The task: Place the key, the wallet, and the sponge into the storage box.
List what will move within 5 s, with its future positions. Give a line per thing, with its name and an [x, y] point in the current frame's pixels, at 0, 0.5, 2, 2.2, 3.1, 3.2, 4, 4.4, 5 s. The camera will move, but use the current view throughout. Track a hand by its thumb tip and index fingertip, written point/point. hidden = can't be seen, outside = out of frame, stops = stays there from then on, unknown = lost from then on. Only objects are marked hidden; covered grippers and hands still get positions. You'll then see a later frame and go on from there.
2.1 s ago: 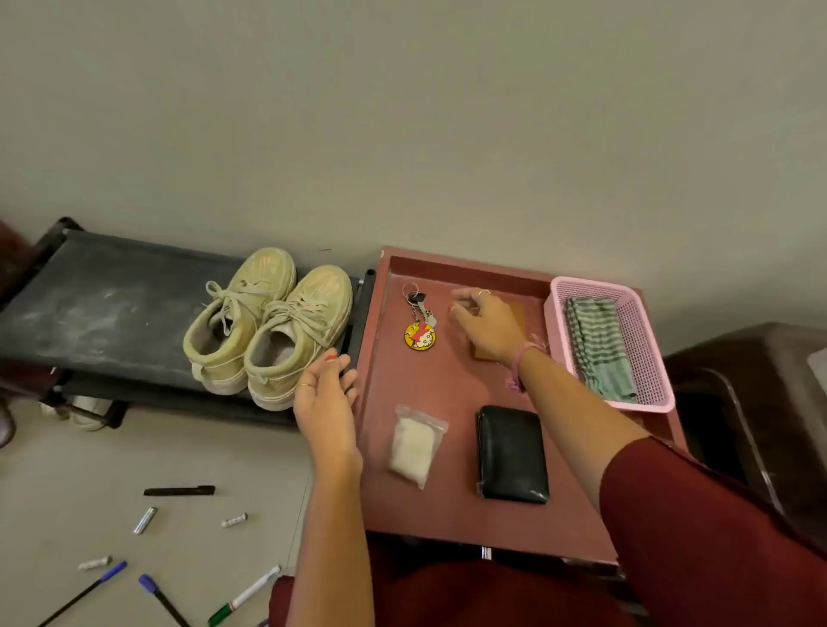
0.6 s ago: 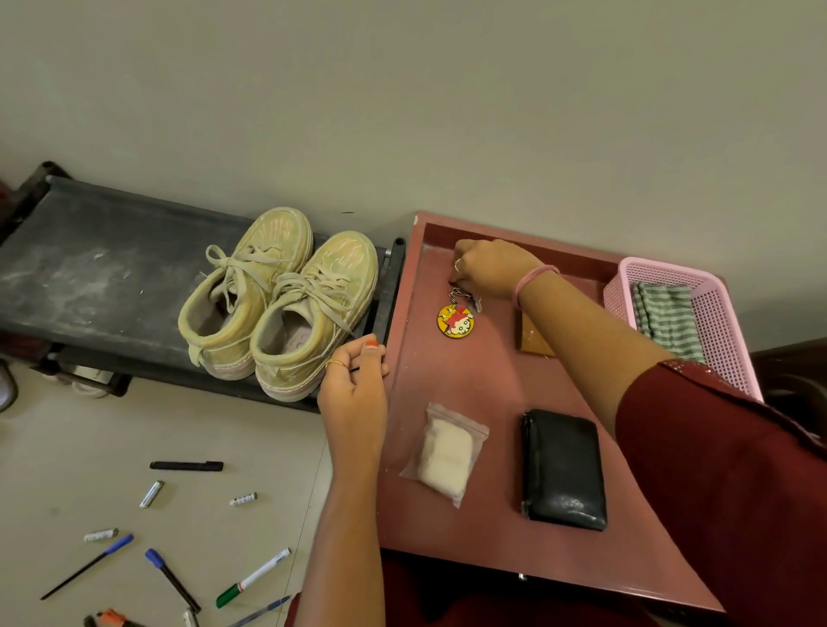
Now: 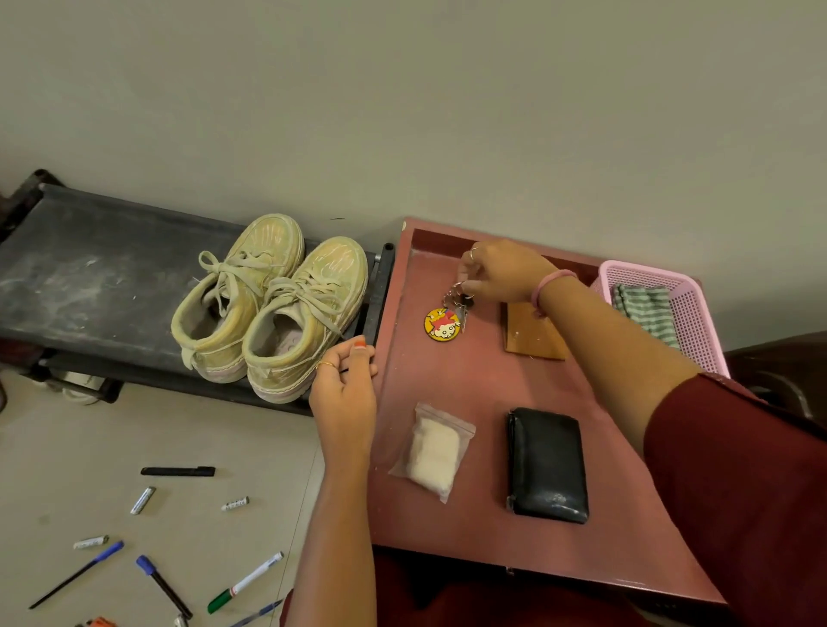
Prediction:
keys with round yellow keychain: [448, 317] [494, 258] hidden outside outside outside outside stops
left hand: [358, 348]/[365, 339] [360, 371]/[367, 358] outside outside outside outside outside outside [811, 433]/[805, 387]
right hand: [465, 283]/[466, 284] [506, 232]/[501, 241] unknown

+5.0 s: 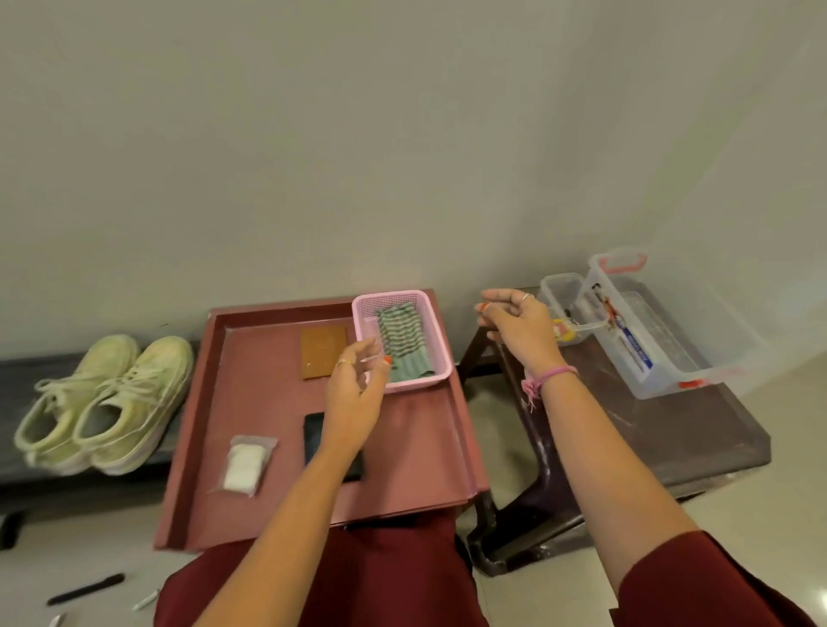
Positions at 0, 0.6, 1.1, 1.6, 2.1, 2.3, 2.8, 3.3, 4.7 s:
tan brown wallet: [323, 350] [323, 350] [323, 350] [336, 355] [385, 406] [385, 429] [432, 423] hidden hidden
black wallet: [323, 445] [323, 445] [323, 445] [331, 445] [301, 443] [335, 441] [393, 436] [541, 384] [638, 308]
left hand: [378, 365]/[370, 343] [295, 435]/[282, 423] [325, 438]/[307, 449] [341, 452]/[316, 456] [291, 443]/[301, 431] [316, 436]/[330, 426] [381, 426]/[381, 406] [532, 370]/[490, 342] [667, 373]/[654, 334]
right hand: [481, 311]/[477, 301] [334, 361]/[344, 355] [312, 363]/[348, 349] [345, 364]/[349, 361] [406, 421]/[406, 407] [395, 445]/[393, 424] [436, 449]/[426, 422] [569, 419]/[582, 388] [669, 325]/[672, 329]

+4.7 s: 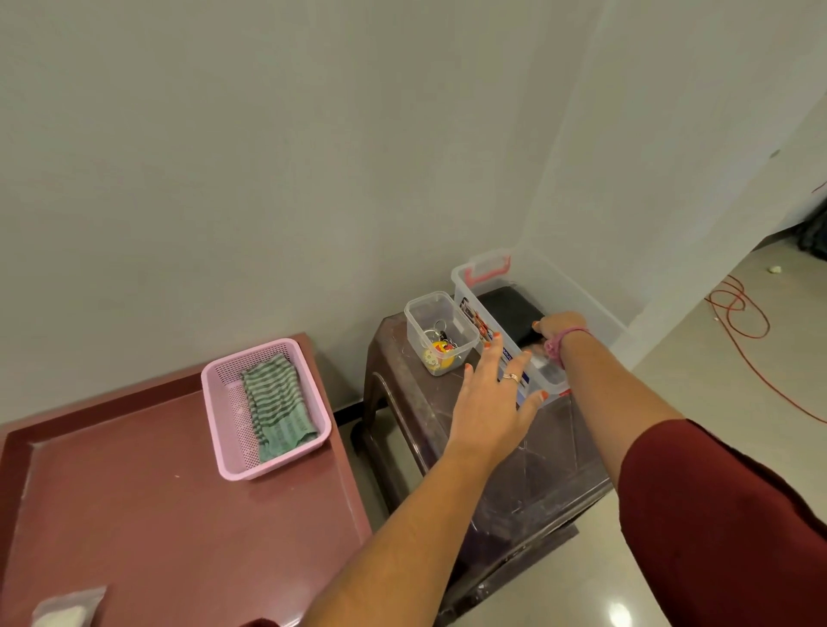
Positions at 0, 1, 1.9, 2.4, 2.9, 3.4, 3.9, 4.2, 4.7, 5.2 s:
white sponge in clear plastic bag: [66, 614] [66, 614] [66, 614] outside outside outside [366, 553] [492, 465] [586, 316] [556, 356]
left hand: [543, 387]/[525, 344] [357, 492]/[352, 450] outside outside outside outside [339, 561]/[338, 565] [450, 450]/[453, 462] [554, 394]/[534, 350] [558, 393]/[539, 360]
right hand: [543, 327]/[550, 328] [465, 348]/[459, 339] [138, 618]/[140, 596] outside outside outside/[156, 623] [397, 518]/[391, 517] [526, 443]/[524, 437] [622, 324]/[608, 311] [578, 344]/[582, 347]

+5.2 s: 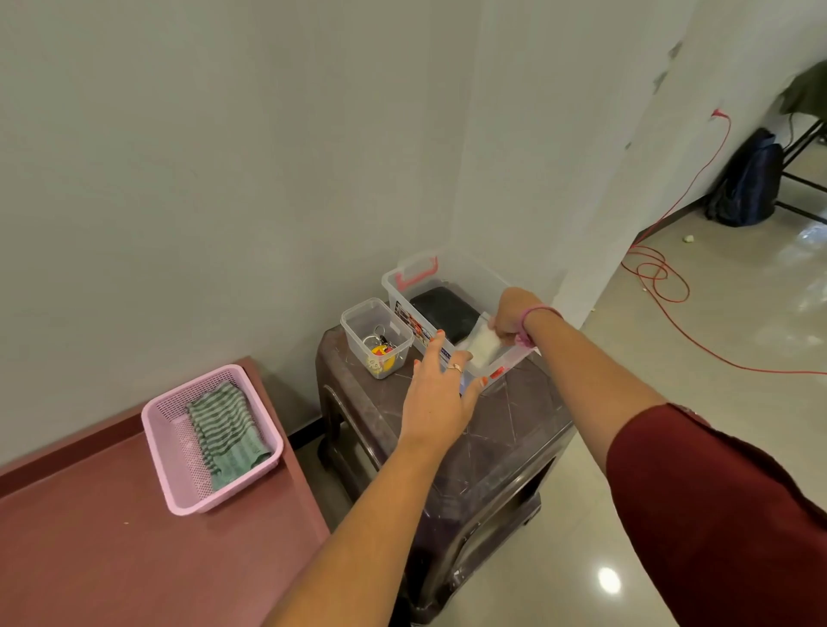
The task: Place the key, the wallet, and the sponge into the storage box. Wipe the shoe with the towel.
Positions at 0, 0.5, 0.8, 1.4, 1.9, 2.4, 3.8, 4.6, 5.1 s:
green striped towel: [229, 433] [229, 433] [229, 433] [229, 433] [229, 433] [229, 433] [181, 439] outside outside
left hand: [484, 377]/[466, 350] [484, 375]/[468, 348] [478, 374]/[468, 349] [456, 381]/[442, 349] [218, 523]/[219, 502] outside outside outside outside
right hand: [501, 329]/[503, 333] [494, 323]/[498, 315] [478, 352]/[487, 348] [480, 316]/[478, 331] [338, 399]/[332, 402] [226, 470]/[223, 474] [163, 443]/[165, 427] [42, 614]/[21, 624] outside

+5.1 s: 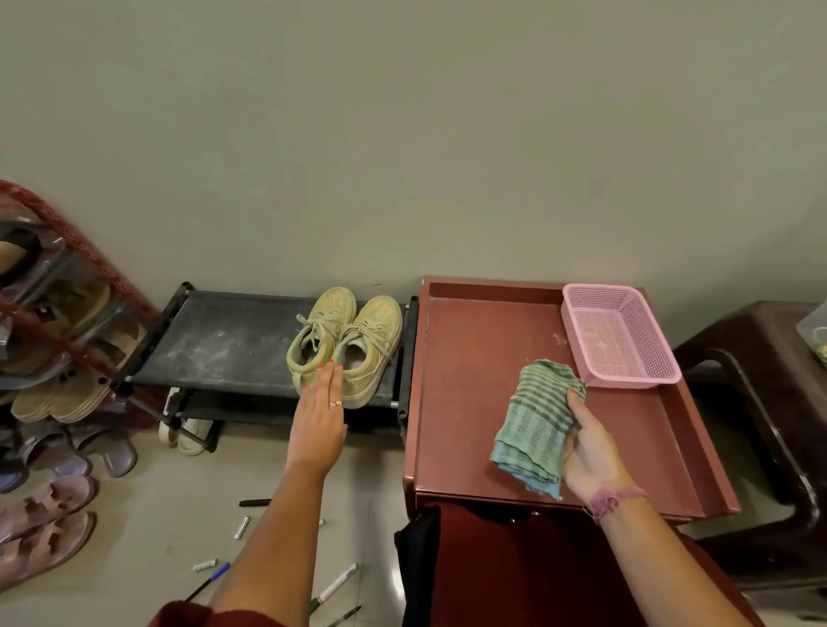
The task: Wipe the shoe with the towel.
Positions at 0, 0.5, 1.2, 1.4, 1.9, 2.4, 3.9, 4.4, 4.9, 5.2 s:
green striped towel: [538, 427] [544, 431] [604, 458] [631, 475] [677, 487] [672, 472] [678, 416] [599, 376] [562, 392] [573, 356]
pale yellow-green sneaker: [368, 349] [368, 346] [378, 361] [422, 383] [570, 443] [578, 418] [606, 412] [572, 416] [539, 421] [558, 410]
left hand: [335, 433]/[334, 372] [334, 416]/[349, 364] [376, 430]/[377, 345] [440, 451]/[435, 342] [588, 519]/[582, 387] [618, 491]/[576, 367] [662, 480]/[614, 377] [609, 454]/[591, 381] [578, 465]/[572, 403] [589, 467]/[569, 401]
right hand: [563, 392]/[536, 394] [567, 400]/[543, 398] [643, 429]/[607, 422] [673, 445]/[630, 438] [726, 462]/[679, 445] [686, 432]/[660, 425] [665, 453]/[641, 440] [616, 428]/[603, 394] [587, 433]/[570, 398] [591, 389]/[578, 364]

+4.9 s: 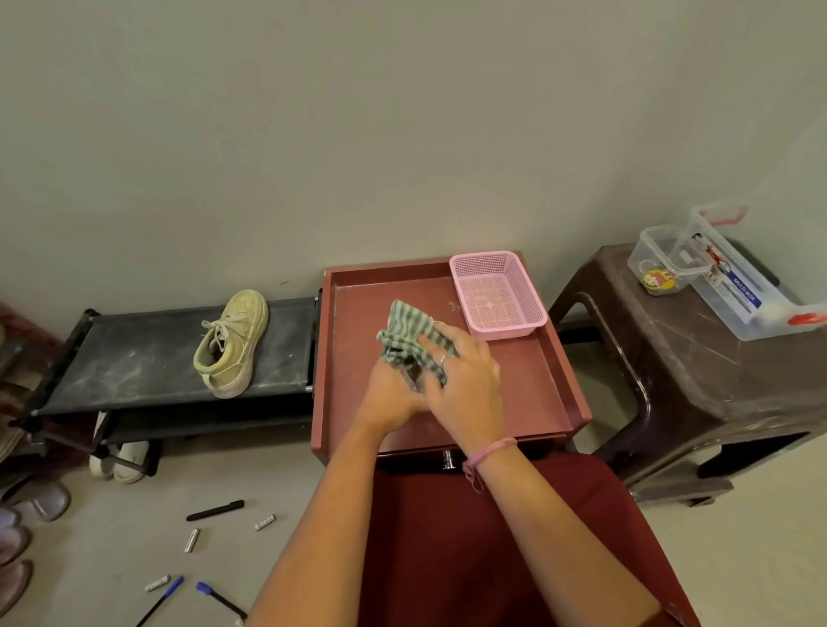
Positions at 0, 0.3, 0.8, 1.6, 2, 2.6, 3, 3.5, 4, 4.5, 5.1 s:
green striped towel: [413, 341] [424, 311] [438, 305] [457, 326] [436, 338] [435, 336] [386, 368] [392, 337] [379, 329] [368, 336] [353, 391]
pale yellow-green sneaker: [413, 372] [426, 360] [434, 355] [433, 357] [423, 360] [417, 357] [397, 339] [367, 370] [367, 380] [369, 393] [389, 368]
left hand: [439, 400]/[431, 351] [445, 400]/[426, 349] [461, 397]/[434, 332] [452, 396]/[423, 332] [447, 387]/[421, 331] [443, 388]/[416, 331] [407, 403]/[393, 357] [389, 416]/[349, 346] [391, 421]/[345, 351] [398, 432]/[354, 369] [398, 428]/[370, 385]
right hand: [432, 370]/[420, 345] [438, 335]/[429, 317] [449, 324]/[437, 315] [462, 345]/[456, 332] [457, 362]/[455, 337] [446, 361]/[442, 339] [403, 389]/[395, 355] [392, 365]/[384, 367] [387, 346]/[386, 361] [376, 366]/[367, 368] [372, 420]/[358, 389]

